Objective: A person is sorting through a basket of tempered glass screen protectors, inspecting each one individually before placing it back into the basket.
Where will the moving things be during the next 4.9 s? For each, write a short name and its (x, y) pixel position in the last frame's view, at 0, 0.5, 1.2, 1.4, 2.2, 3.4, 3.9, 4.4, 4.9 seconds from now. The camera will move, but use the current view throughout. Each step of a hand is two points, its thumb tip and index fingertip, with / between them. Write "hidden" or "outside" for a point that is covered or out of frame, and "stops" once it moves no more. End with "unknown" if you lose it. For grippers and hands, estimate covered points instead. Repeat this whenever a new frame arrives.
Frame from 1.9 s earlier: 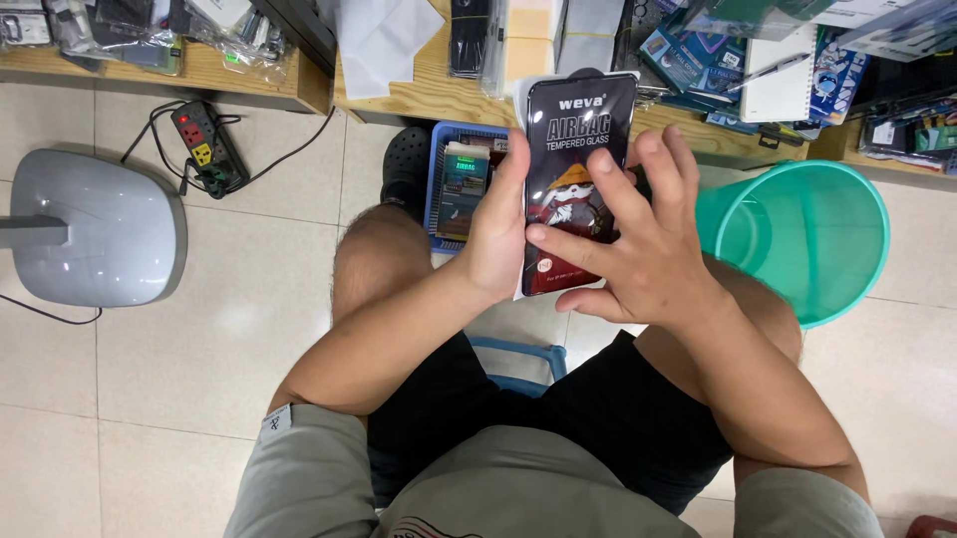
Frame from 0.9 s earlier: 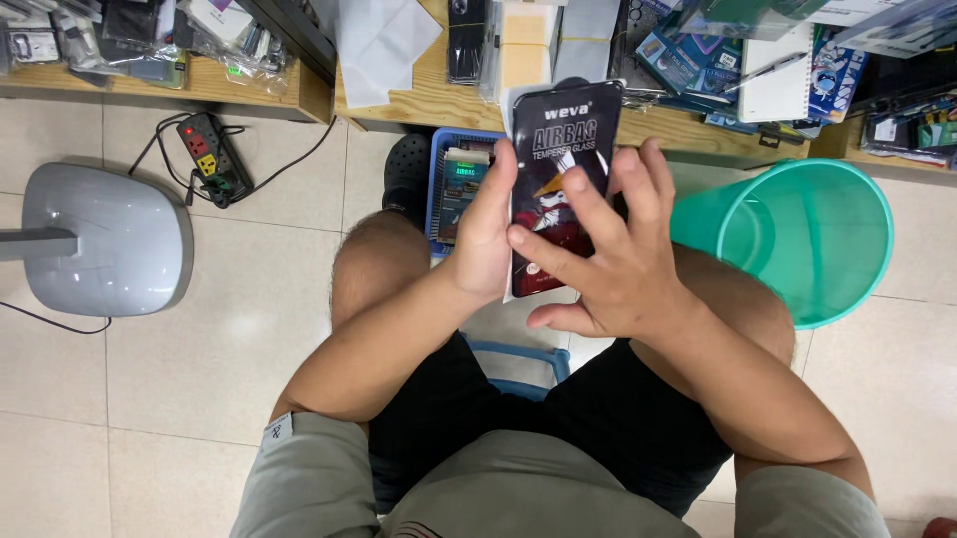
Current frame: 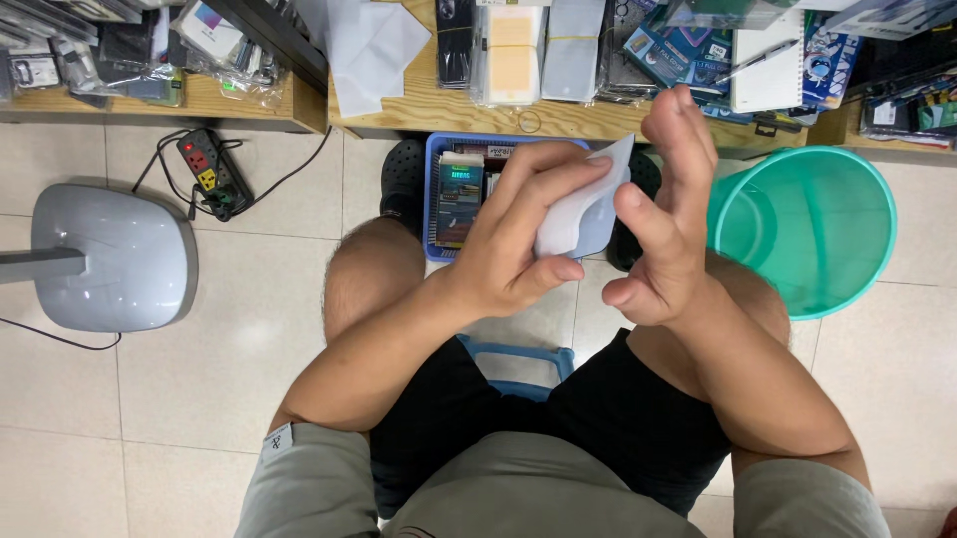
Weva tempered glass screen protector: (598, 221) (603, 222) (558, 190) (547, 180) (484, 141) (476, 137) (517, 160) (581, 205) (579, 241)
white translucent sleeve: (574, 209) (575, 219) (511, 297) (531, 292) (520, 251) (517, 218) (494, 151) (551, 206) (567, 227)
left hand: (567, 274)/(597, 160) (561, 279)/(605, 172) (502, 128)/(597, 142) (487, 117)/(589, 131) (414, 91)/(520, 74) (395, 95)/(480, 89) (498, 132)/(474, 46) (565, 215)/(575, 97) (571, 221)/(605, 131)
right hand: (625, 302)/(622, 202) (656, 256)/(648, 130) (620, 212)/(632, 85) (615, 220)/(609, 104) (597, 273)/(541, 192) (557, 309)/(526, 218) (582, 321)/(534, 240) (629, 318)/(559, 222) (619, 276)/(570, 180)

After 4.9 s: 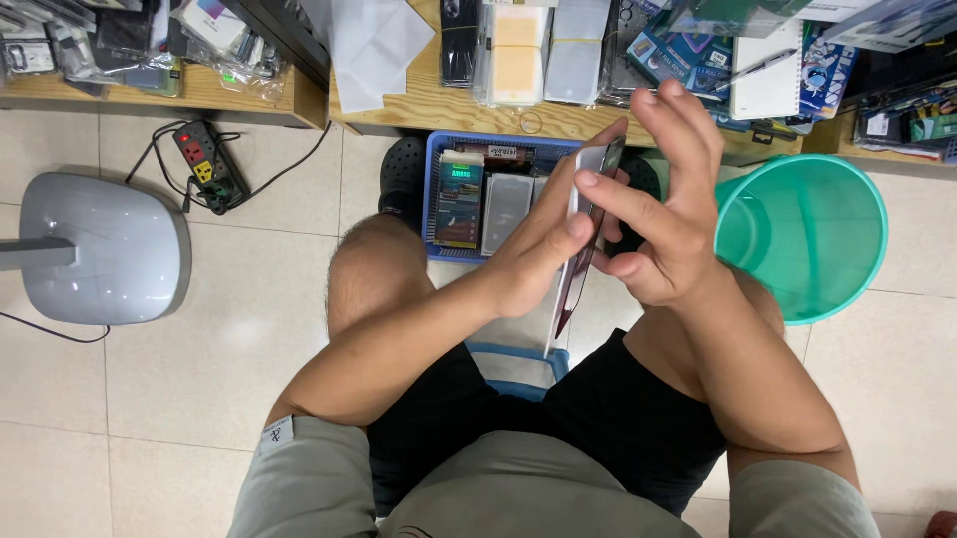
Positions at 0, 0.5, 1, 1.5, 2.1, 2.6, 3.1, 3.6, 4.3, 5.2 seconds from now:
Weva tempered glass screen protector: (586, 239) (615, 201) (624, 159) (677, 183) (690, 192) (701, 221) (700, 214) (678, 166) (734, 133) (732, 108)
white translucent sleeve: (574, 224) (596, 216) (595, 195) (545, 167) (533, 155) (527, 182) (528, 209) (551, 173) (562, 149) (582, 163)
left hand: (581, 218)/(613, 130) (623, 249)/(622, 133) (627, 238)/(607, 121) (550, 173)/(541, 98) (541, 129)/(524, 103) (538, 162)/(514, 137) (542, 187)/(522, 158) (570, 143)/(559, 131) (569, 143)/(539, 155) (576, 164)/(590, 161)
right hand: (627, 274)/(579, 177) (670, 216)/(632, 122) (627, 202)/(640, 94) (778, 124)/(693, 60) (797, 119)/(728, 73) (840, 172)/(744, 96) (833, 154)/(749, 73) (794, 121)/(713, 36) (865, 126)/outside (869, 75)/(854, 30)

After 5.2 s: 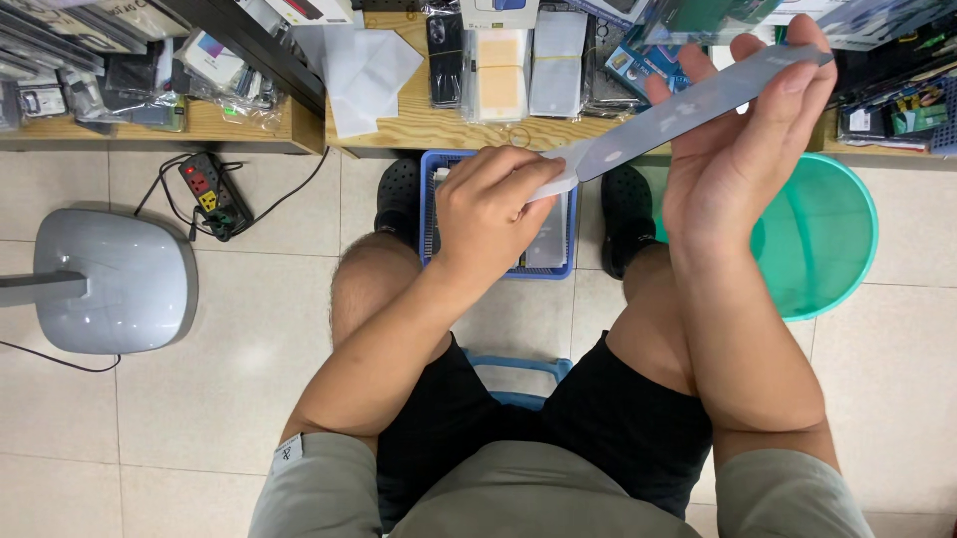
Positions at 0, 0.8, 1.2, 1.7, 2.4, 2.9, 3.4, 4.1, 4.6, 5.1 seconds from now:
Weva tempered glass screen protector: (688, 111) (668, 118) (622, 111) (555, 182) (507, 179) (559, 149) (548, 226) (544, 218) stops
white translucent sleeve: (553, 170) (550, 182) (554, 207) (544, 219) (506, 176) (559, 147) (548, 226) (544, 218) stops
left hand: (548, 172)/(559, 168) (547, 176)/(559, 172) (569, 185)/(522, 208) (567, 179)/(533, 204) (513, 124)/(512, 131) (478, 102)/(469, 78) (484, 113)/(487, 107) (484, 115)/(489, 110) (489, 120)/(496, 118) (502, 115)/(507, 125)
right hand: (803, 73)/(793, 32) (755, 80)/(781, 32) (710, 116)/(715, 26) (642, 125)/(581, 123) (541, 162)/(538, 151) (583, 135)/(575, 122) (570, 219)/(568, 220) (517, 234)/(530, 218) (511, 245)/(519, 240) (526, 236)/(527, 231)

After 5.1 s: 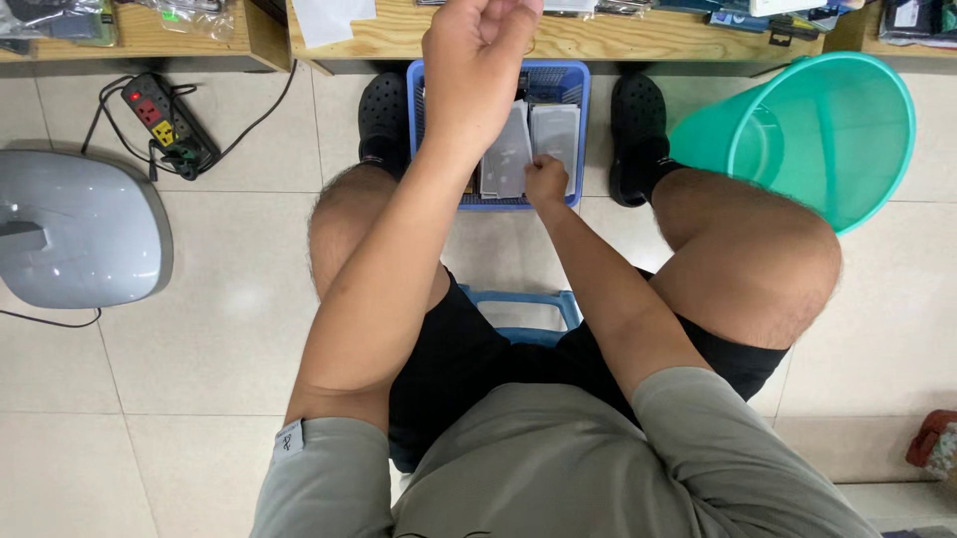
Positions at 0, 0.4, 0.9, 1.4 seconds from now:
screen protector in white sleeve: (507, 151) (517, 120) (446, 126) hidden
left hand: (531, 2)/(537, 17) outside outside outside
right hand: (528, 164)/(530, 159) (539, 137)/(535, 138) (551, 54)/(549, 57) (505, 146)/(504, 139)

